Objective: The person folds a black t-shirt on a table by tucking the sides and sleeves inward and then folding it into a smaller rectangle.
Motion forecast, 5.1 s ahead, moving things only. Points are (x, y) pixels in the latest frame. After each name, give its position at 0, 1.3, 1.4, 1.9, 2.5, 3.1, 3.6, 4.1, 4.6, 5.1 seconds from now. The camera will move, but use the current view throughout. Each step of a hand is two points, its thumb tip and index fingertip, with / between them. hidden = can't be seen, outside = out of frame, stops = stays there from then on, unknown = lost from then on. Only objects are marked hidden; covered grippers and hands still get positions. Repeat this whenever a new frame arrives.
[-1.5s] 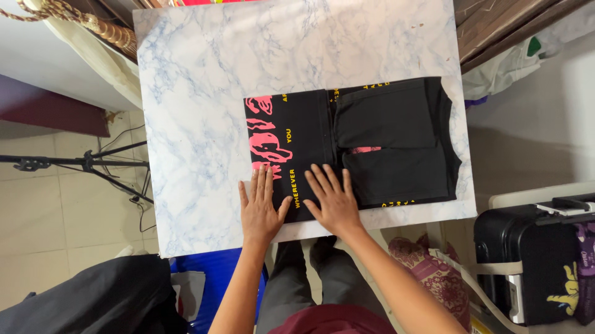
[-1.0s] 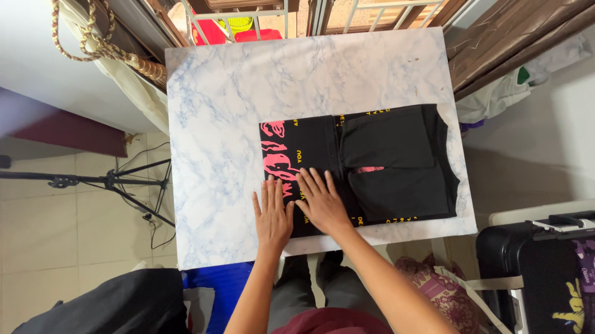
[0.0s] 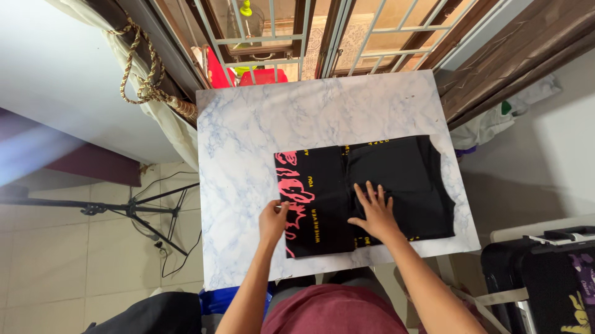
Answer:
black printed t-shirt: (363, 196) (337, 194) (337, 196) (367, 196) (400, 192) (387, 191) (383, 193) stops
left hand: (287, 204)/(282, 205) (255, 202)/(252, 205) (257, 202)/(253, 204) (320, 190)/(309, 192) (401, 188)/(391, 189) (421, 189)/(411, 189) (401, 146)/(400, 137) (407, 138)/(406, 134) stops
right hand: (349, 221)/(356, 185) (303, 189)/(305, 175) (304, 188)/(306, 176) (332, 173)/(322, 167) (409, 166)/(387, 157) (425, 176)/(412, 172) (416, 229)/(419, 232) (414, 235)/(420, 236) (420, 238)/(423, 239) (417, 238)/(425, 239)

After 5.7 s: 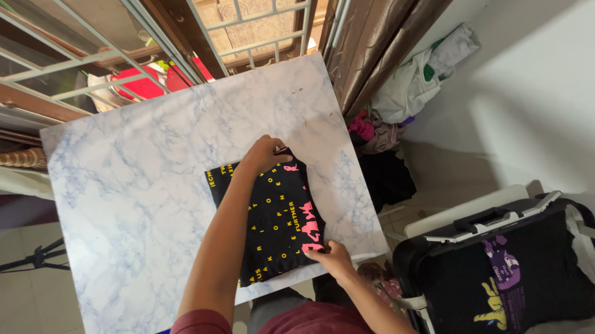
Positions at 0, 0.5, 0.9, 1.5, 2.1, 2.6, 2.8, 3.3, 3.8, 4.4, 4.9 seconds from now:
black printed t-shirt: (267, 216) (233, 191) (175, 217) (160, 149) (197, 209) (200, 220) (204, 216) (228, 211) (216, 233) (222, 228) (216, 225)
left hand: (289, 159)/(282, 150) (158, 174)/(156, 161) (87, 216)/(90, 206) (100, 192)/(94, 182) (142, 269)/(143, 258) (225, 261)/(230, 243) (254, 256)/(248, 240) (197, 241)/(191, 229) (169, 229)/(159, 215) (149, 213)/(146, 218) (204, 252)/(189, 236)
right hand: (307, 252)/(316, 251) (302, 196)/(305, 183) (244, 187)/(244, 180) (237, 153)/(228, 140) (265, 237)/(254, 226) (222, 214)/(205, 206) (208, 219)/(185, 214) (251, 223)/(245, 215) (253, 220)/(250, 212) (264, 172)/(270, 171) (213, 250)/(208, 227)

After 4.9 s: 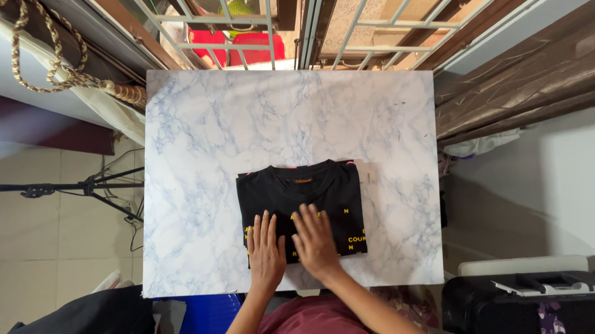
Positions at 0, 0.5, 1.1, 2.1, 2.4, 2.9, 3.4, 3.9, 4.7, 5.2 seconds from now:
black printed t-shirt: (301, 212) (300, 211) (298, 213) (295, 201) (293, 202) (297, 208) (298, 206) (303, 205) stops
left hand: (282, 235)/(272, 215) (295, 242)/(262, 216) (277, 216)/(256, 197) (285, 187)/(253, 160) (285, 188)/(253, 161) (277, 212)/(257, 190) (239, 237)/(230, 229) (256, 246)/(253, 243) (254, 240)/(254, 238) (251, 244)/(256, 238)
right hand: (294, 235)/(296, 212) (306, 246)/(308, 215) (329, 216)/(344, 188) (306, 181)/(321, 146) (306, 181)/(320, 146) (286, 218)/(293, 188) (276, 219)/(278, 214) (247, 234)/(263, 228) (254, 230)/(262, 227) (257, 230)/(267, 219)

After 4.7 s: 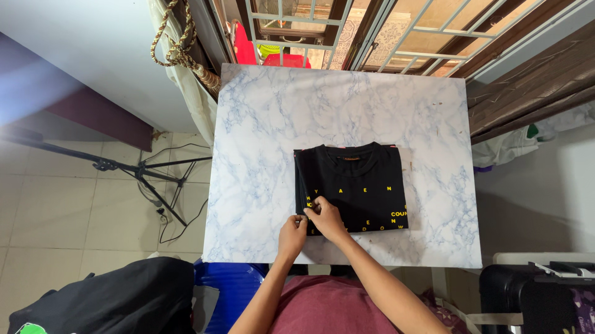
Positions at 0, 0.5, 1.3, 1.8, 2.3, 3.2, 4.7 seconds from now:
left hand: (304, 220)/(301, 220) (301, 223)/(305, 219) (309, 206)/(299, 201) (296, 211)/(305, 204) (307, 210)/(299, 183) (304, 211)/(301, 183) (294, 158)/(288, 159)
right hand: (306, 209)/(313, 208) (307, 210)/(316, 202) (315, 211)/(321, 210) (315, 212)/(320, 210) (313, 213)/(319, 210) (309, 208)/(314, 209) (299, 231)/(299, 190)

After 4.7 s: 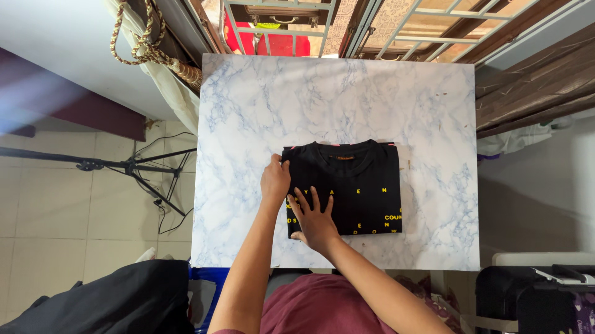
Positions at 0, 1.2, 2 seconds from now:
left hand: (286, 161)/(280, 161) (323, 212)/(299, 186) (322, 169)/(310, 147)
right hand: (290, 238)/(291, 196) (338, 232)/(337, 204) (362, 175)/(381, 150)

